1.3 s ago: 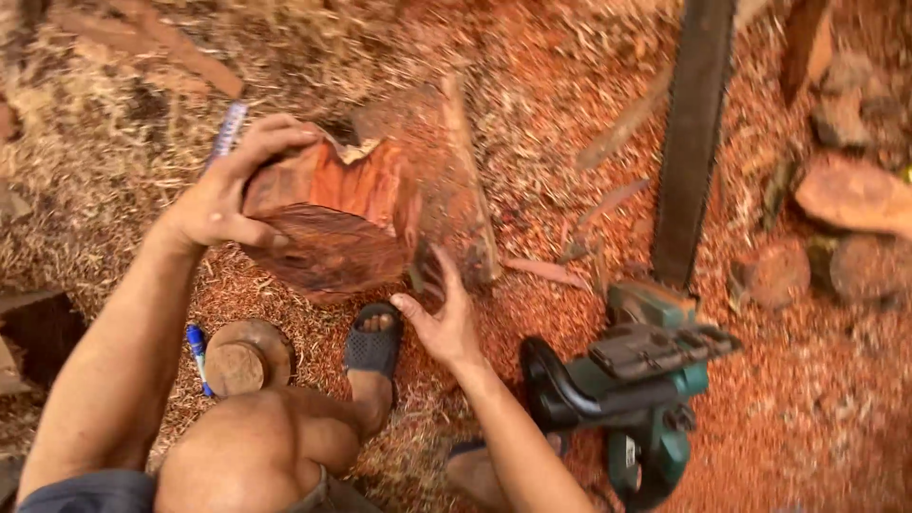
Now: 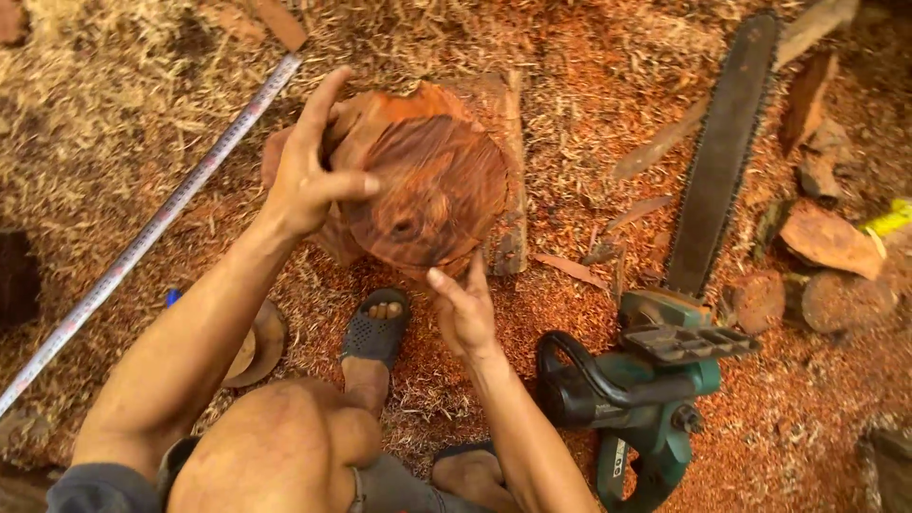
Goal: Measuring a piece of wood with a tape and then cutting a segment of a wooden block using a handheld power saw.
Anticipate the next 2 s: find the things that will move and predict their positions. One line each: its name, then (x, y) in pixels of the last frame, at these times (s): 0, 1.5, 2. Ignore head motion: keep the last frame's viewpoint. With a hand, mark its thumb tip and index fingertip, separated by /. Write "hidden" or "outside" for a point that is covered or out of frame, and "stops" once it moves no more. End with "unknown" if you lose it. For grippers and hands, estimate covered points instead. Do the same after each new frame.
reddish wood block with bark: (416, 180) (516, 237) (525, 241)
left hand: (368, 188)/(344, 76) (448, 292)/(456, 189) (472, 307)/(487, 199)
right hand: (435, 272)/(462, 227) (589, 232)/(580, 232) (591, 238)/(595, 209)

